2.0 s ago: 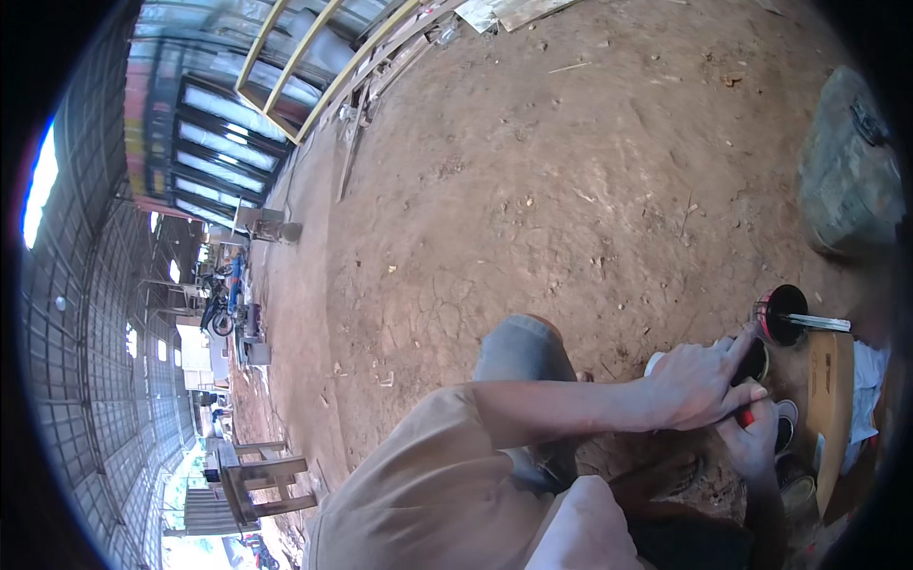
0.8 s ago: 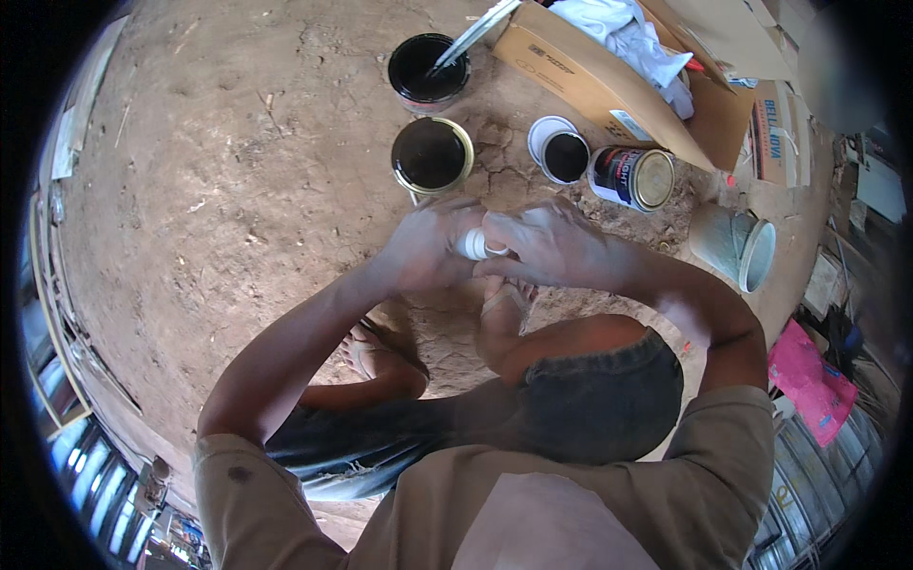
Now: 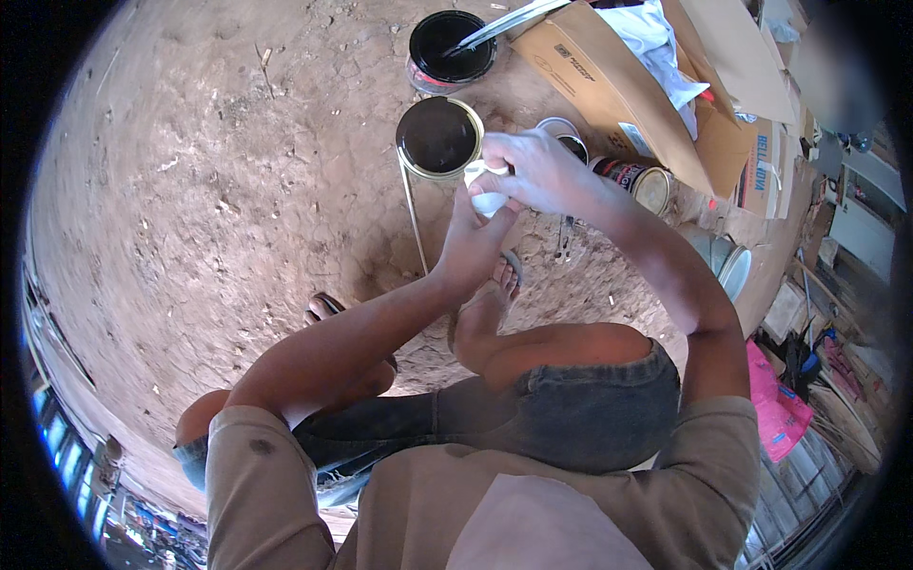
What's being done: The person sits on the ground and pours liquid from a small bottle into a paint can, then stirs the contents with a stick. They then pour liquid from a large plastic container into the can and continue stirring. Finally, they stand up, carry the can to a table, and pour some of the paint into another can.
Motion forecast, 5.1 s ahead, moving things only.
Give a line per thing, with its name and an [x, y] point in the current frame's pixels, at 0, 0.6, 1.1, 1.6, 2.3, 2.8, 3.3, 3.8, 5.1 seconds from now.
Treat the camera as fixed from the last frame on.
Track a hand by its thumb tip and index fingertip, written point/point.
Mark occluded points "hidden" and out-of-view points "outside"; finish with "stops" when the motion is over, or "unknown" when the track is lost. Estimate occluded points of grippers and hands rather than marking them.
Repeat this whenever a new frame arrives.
small white plastic bottle: [486, 191] [495, 191] [504, 176] [510, 148] [508, 159] [504, 166] [496, 160] [501, 173] [537, 102]
flat white stirring stick: [511, 21] [511, 21] [511, 21] [511, 21] [511, 21] [511, 21] [511, 21] [511, 21] [586, 23]
left hand: [513, 203]/[496, 178] [509, 191]/[490, 181] [523, 181]/[493, 185] [618, 308]/[619, 295] [632, 315]/[627, 305] [630, 318]/[624, 302] [625, 311]/[623, 301] [611, 304]/[614, 289] [462, 414]/[472, 349]
right hand: [473, 188]/[501, 166] [459, 164]/[485, 142] [475, 182]/[484, 143] [467, 145]/[477, 120] [472, 154]/[477, 129] [472, 166]/[470, 135] [470, 158]/[471, 125] [503, 198]/[507, 167] outside/[575, 12]

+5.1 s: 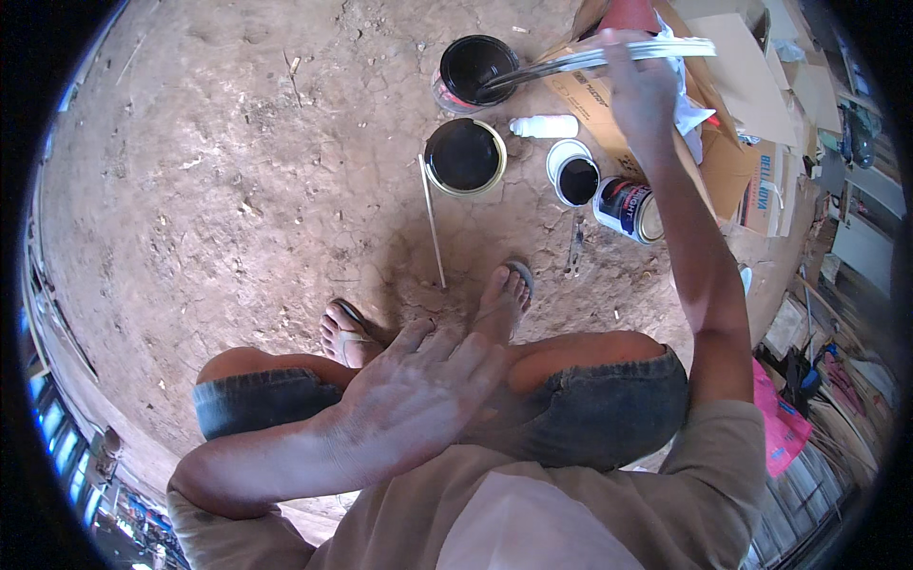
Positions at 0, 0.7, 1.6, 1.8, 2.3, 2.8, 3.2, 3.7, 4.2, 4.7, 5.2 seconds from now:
flat white stirring stick: [606, 57] [504, 151] [484, 142] [508, 129] [498, 148] [489, 139] [497, 132] [494, 139] [498, 131] [495, 143] [486, 143]
left hand: [483, 413]/[495, 354] [462, 452]/[491, 402] [456, 445]/[477, 394] [451, 443]/[476, 394] [448, 439]/[473, 397] outside outside [463, 353]/[459, 316] [464, 366]/[476, 301] [466, 372]/[483, 308] [457, 373]/[475, 324]
right hand: [607, 33]/[596, 45] [484, 151]/[493, 147] [461, 158]/[473, 154] [475, 139]/[480, 134] [480, 168]/[489, 161] [464, 146]/[470, 149] [470, 139]/[475, 145] [482, 145]/[486, 147] [473, 140]/[479, 143] [478, 152]/[485, 154] [460, 155]/[464, 157]

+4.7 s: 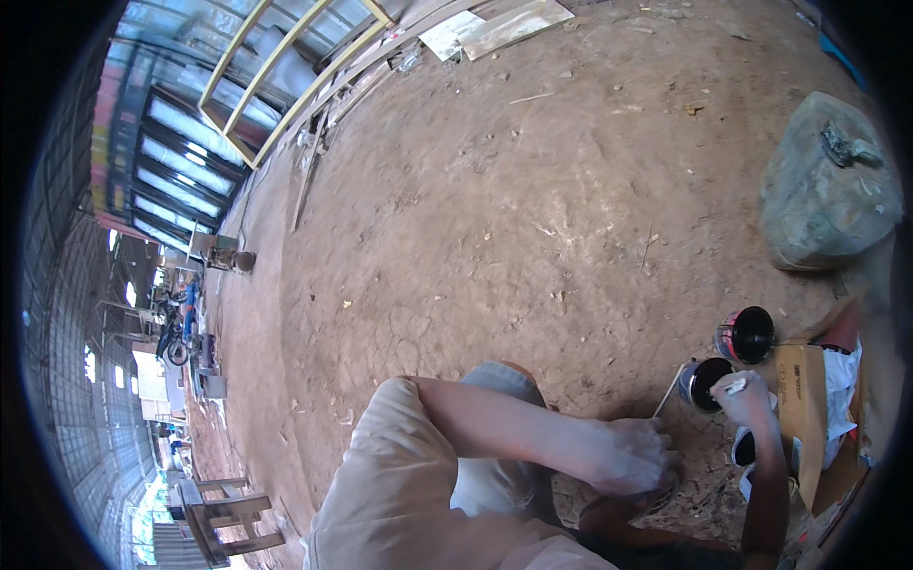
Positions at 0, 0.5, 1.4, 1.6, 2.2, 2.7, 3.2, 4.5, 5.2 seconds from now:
left hand: [633, 502]/[672, 473] [627, 499]/[661, 479] [631, 488]/[650, 477] [631, 488]/[644, 477] [614, 514]/[646, 493] [609, 517]/[639, 498] stops

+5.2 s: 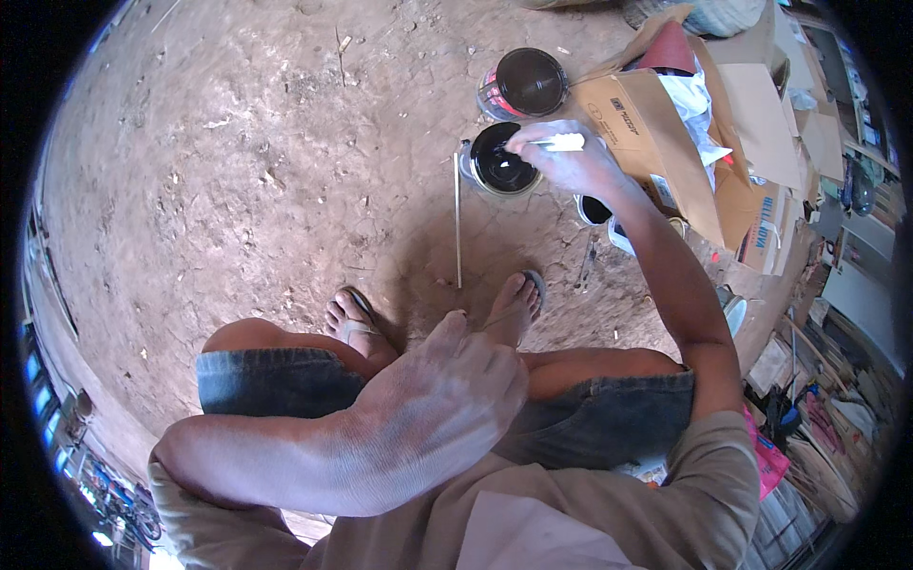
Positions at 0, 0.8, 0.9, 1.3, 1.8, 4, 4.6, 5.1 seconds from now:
flat white stirring stick: [558, 142] [543, 135] [547, 143] [541, 151] [549, 147] [550, 150] [546, 143] [551, 154]
right hand: [521, 147]/[513, 146] [516, 145]/[523, 144] [522, 156]/[528, 156] [511, 165]/[516, 161] [514, 148]/[512, 148] [509, 149]/[506, 156] [511, 151]/[508, 148] [522, 157]/[523, 155]

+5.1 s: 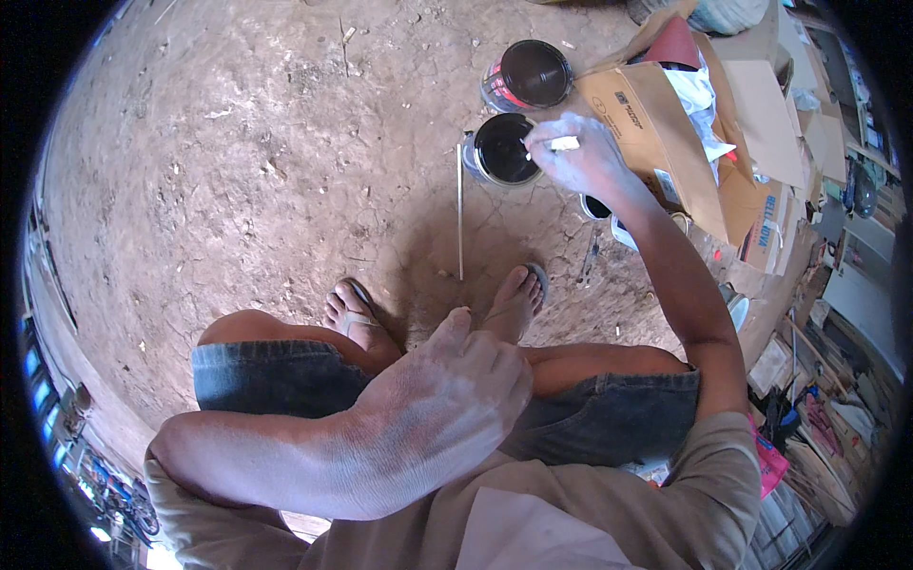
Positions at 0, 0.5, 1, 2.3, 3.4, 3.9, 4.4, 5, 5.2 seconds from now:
open paint can with blue label: [502, 150] [502, 150] [502, 150] [502, 150] [592, 118] [589, 111] stops
flat white stirring stick: [558, 145] [549, 158] [552, 138] [574, 146] [655, 68] [625, 33] [622, 30] [640, 36] [644, 34]
left hand: [472, 412]/[501, 371] [473, 412]/[499, 371] [471, 412]/[502, 370] [462, 407]/[485, 355] [451, 421]/[482, 373] [455, 430]/[487, 383] [451, 429]/[486, 384] [446, 424]/[477, 386] [446, 423]/[476, 386]
right hand: [528, 147]/[529, 145] [520, 163]/[519, 159] [511, 145]/[509, 144] [530, 208]/[570, 155] [583, 146]/[620, 77] [580, 125]/[603, 63] [584, 123]/[599, 57] [602, 137]/[608, 56] [605, 136]/[615, 58]

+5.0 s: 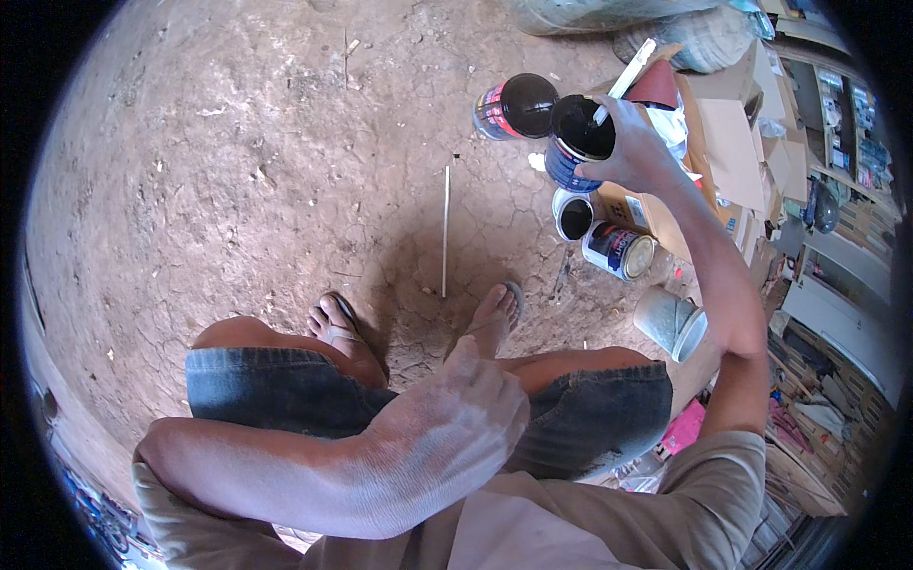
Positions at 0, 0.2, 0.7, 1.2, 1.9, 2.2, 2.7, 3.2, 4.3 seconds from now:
open paint can with blue label: [579, 142] [582, 141] [574, 145] [574, 144] [571, 157] [555, 184] [523, 170] stops
flat white stirring stick: [628, 77] [631, 75] [604, 67] [620, 74] [634, 107] [632, 181] [589, 158] [576, 147] [580, 59]
left hand: [460, 429]/[486, 393] [460, 429]/[485, 393] [458, 434]/[485, 398] [458, 435]/[484, 399] [463, 431]/[486, 394] [464, 435]/[489, 392] [462, 418]/[482, 362] [465, 412]/[486, 356] [462, 421]/[485, 376]
right hand: [586, 168]/[598, 95] [589, 168]/[603, 97] [579, 162]/[587, 99] [583, 173]/[596, 100] [578, 193]/[601, 117] [544, 218]/[604, 166] [502, 204]/[559, 150] [557, 157]/[562, 144] [501, 113]/[544, 65]

